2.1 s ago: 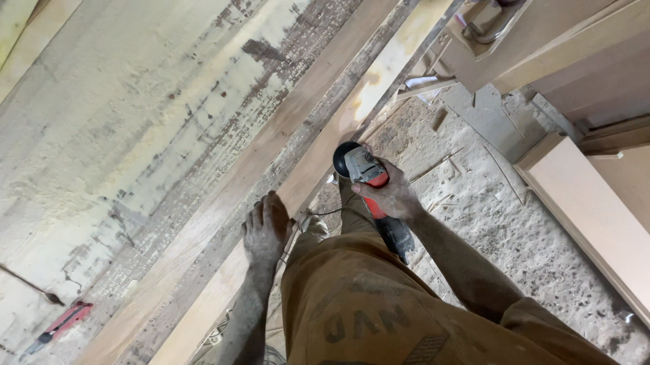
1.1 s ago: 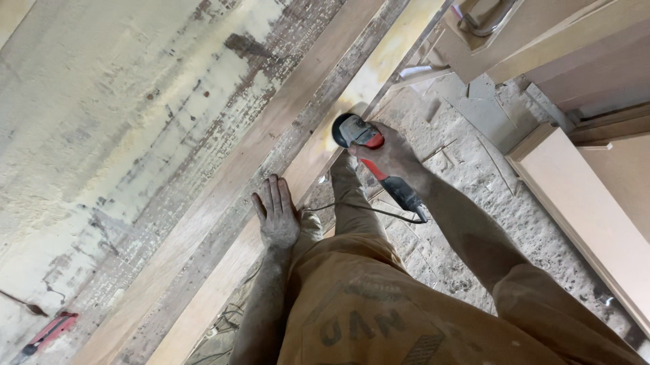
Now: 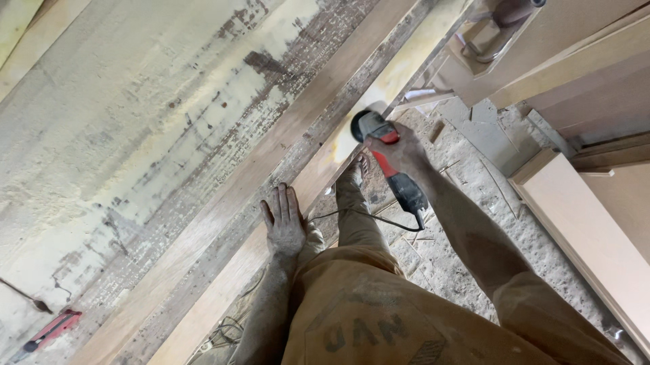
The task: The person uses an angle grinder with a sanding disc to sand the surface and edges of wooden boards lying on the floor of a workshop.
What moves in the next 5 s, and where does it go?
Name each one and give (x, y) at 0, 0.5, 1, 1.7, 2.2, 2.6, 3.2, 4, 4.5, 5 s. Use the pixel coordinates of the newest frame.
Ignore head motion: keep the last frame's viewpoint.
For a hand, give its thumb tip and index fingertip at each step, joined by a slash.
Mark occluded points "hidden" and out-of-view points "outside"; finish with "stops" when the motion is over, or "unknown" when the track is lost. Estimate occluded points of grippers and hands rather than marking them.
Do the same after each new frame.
red and black angle grinder: (385, 157) (389, 149) (387, 149) (385, 150) (389, 150) (377, 182) (391, 161) (404, 155) (362, 194) (403, 127)
left hand: (297, 211)/(290, 187) (306, 211)/(290, 188) (301, 211)/(291, 187) (297, 210)/(291, 187) (308, 210)/(292, 188) (310, 214)/(292, 188) (310, 212)/(292, 189) (315, 209)/(295, 188) stops
right hand: (360, 140)/(371, 129) (364, 132)/(374, 121) (362, 136)/(372, 120) (360, 130)/(374, 121) (366, 138)/(377, 125) (353, 165)/(362, 149) (370, 136)/(382, 130) (381, 141)/(391, 125) (337, 190)/(348, 162) (381, 113)/(390, 103)

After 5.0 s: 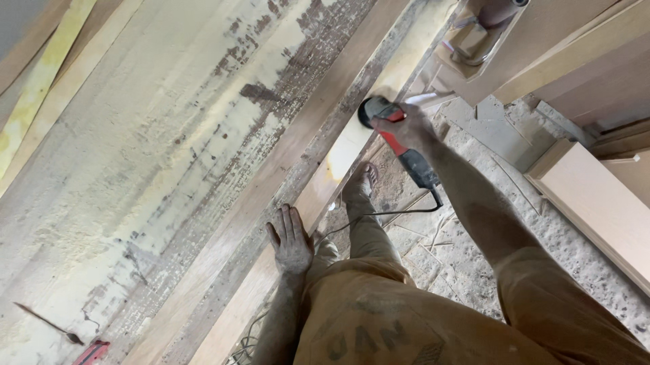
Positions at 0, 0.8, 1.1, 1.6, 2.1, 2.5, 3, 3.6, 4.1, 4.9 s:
red and black angle grinder: (395, 140) (389, 183) (412, 159) (394, 204) (346, 224) (314, 224) (405, 171) (461, 137) (449, 133) (431, 112)
long wooden strip with white and yellow patch: (314, 198) (314, 198) (314, 198) (314, 198) (314, 198) (314, 198) (317, 188) (330, 173) (327, 172) (313, 190)
left hand: (316, 229)/(293, 209) (320, 229)/(294, 208) (317, 230)/(294, 212) (372, 267)/(373, 228) (345, 268)/(340, 237) (339, 277)/(305, 237) (343, 196)/(322, 175) (341, 155)/(333, 152) (339, 155)/(331, 150) (452, 178)/(408, 132)
right hand: (372, 129)/(381, 118) (361, 177)/(367, 159) (398, 132)/(405, 135) (397, 183)/(393, 186) (349, 195)/(346, 199) (301, 228)/(311, 214) (395, 162)/(396, 164) (452, 131)/(451, 136) (441, 123)/(441, 124) (431, 89)/(434, 83)

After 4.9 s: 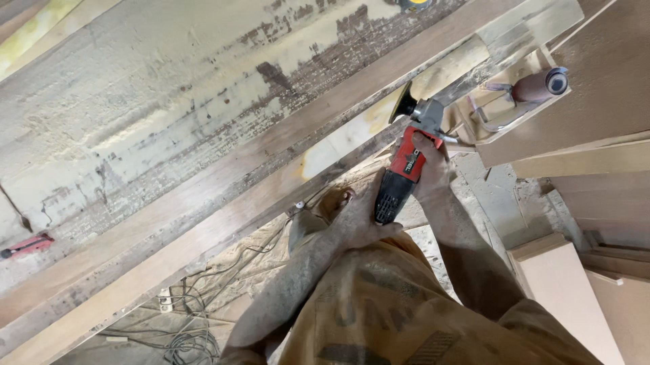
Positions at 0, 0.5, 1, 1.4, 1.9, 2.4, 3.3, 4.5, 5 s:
red and black angle grinder: (408, 157) (382, 177) (328, 186) (325, 176) (354, 157) (389, 154) (356, 170) (367, 162) (349, 184)
left hand: (401, 226)/(383, 166) (353, 240)/(357, 201) (284, 202)/(269, 183) (283, 200)/(268, 182) (281, 199)/(268, 182) (282, 199)/(269, 182) (284, 199)/(270, 182) (367, 227)/(355, 199) (321, 211)/(318, 203)
right hand: (415, 137)/(421, 132) (397, 153)/(397, 155) (314, 201)/(335, 172) (313, 192)/(328, 162) (340, 161)/(359, 138) (365, 145)/(392, 127) (345, 171)/(368, 150) (351, 145)/(381, 134) (321, 167)/(347, 145)

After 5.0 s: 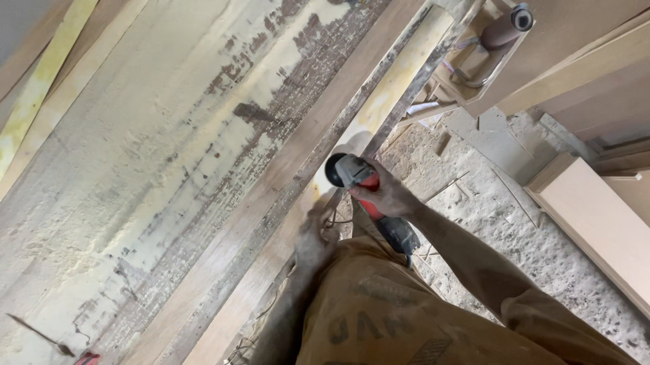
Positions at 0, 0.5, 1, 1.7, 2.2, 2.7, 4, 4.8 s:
red and black angle grinder: (368, 195) (368, 184) (372, 177) (384, 160) (363, 192) (376, 174) (387, 178) (398, 170)
left hand: (347, 229)/(341, 222) (319, 232)/(294, 212) stops
right hand: (336, 189)/(349, 158) (344, 183)/(352, 156) (344, 177)/(352, 150) (360, 151)/(370, 130) (340, 196)/(346, 168) (354, 169)/(361, 147) (360, 179)/(366, 157) (373, 164)/(385, 142)

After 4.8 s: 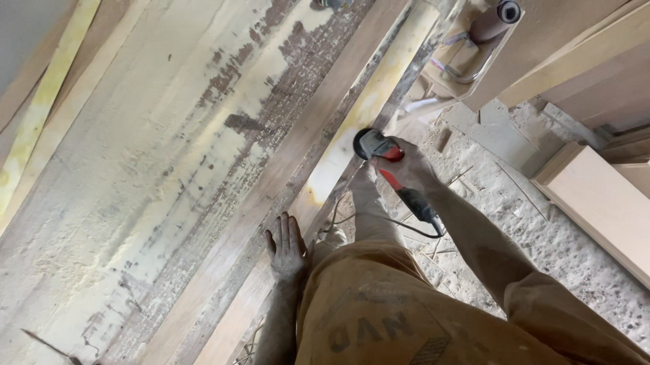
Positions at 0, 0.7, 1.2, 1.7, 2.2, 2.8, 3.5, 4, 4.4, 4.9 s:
red and black angle grinder: (390, 172) (378, 189) (365, 206) (359, 216) (374, 201) (384, 186) (375, 202) (388, 186) (382, 193) (359, 208)
right hand: (365, 167)/(376, 145) (348, 189)/(357, 163) (340, 216)/(347, 189) (336, 224)/(346, 195) (347, 200)/(359, 171) (355, 172)/(366, 157) (354, 200)/(365, 177) (361, 172)/(372, 155) (354, 199)/(364, 173) (338, 214)/(344, 187)

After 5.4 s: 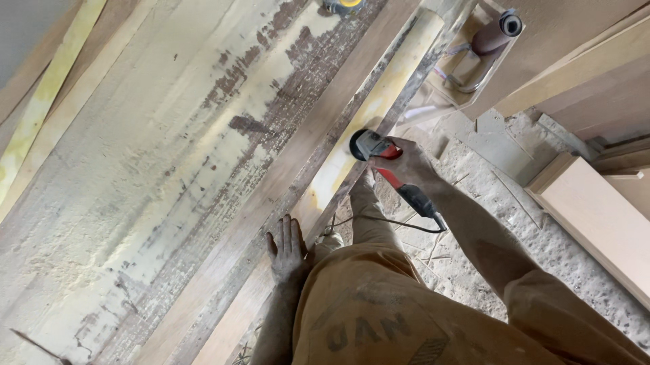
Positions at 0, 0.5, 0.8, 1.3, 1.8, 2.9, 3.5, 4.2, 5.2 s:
red and black angle grinder: (388, 172) (363, 207) (382, 174) (370, 193) (372, 180) (369, 207) (372, 190) (379, 189) (360, 220)
right hand: (365, 163)/(374, 144) (336, 208)/(344, 184) (355, 166)/(368, 148) (340, 191)/(350, 169) (346, 169)/(359, 153) (340, 197)/(351, 178) (343, 186)/(355, 163) (347, 177)/(359, 161) (334, 216)/(347, 194)

